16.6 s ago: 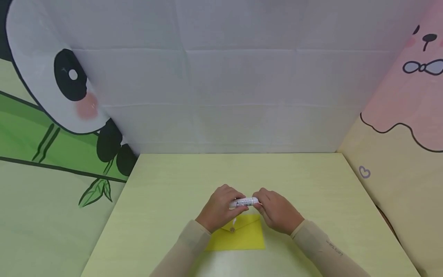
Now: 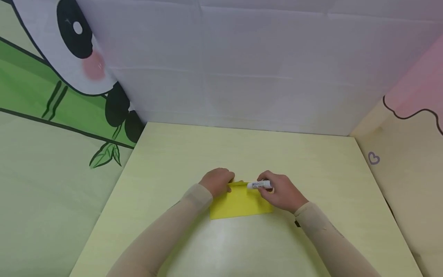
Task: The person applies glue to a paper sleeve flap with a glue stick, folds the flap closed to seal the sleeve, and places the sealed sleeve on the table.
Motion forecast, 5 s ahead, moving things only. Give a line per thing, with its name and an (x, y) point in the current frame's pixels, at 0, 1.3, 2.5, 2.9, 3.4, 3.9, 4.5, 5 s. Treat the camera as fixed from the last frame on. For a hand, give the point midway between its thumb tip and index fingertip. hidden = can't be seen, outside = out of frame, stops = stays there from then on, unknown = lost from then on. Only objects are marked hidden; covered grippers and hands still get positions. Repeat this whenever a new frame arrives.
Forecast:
white glue stick: (260, 185) (282, 178) (266, 178) (263, 176) (262, 175) (260, 174) (257, 180) (256, 179)
left hand: (224, 188) (223, 185) (259, 184) (258, 183) (257, 181) (253, 180) (248, 181) (252, 183)
right hand: (253, 187) (276, 181) (261, 186) (258, 184) (256, 185) (254, 187) (258, 181) (259, 176)

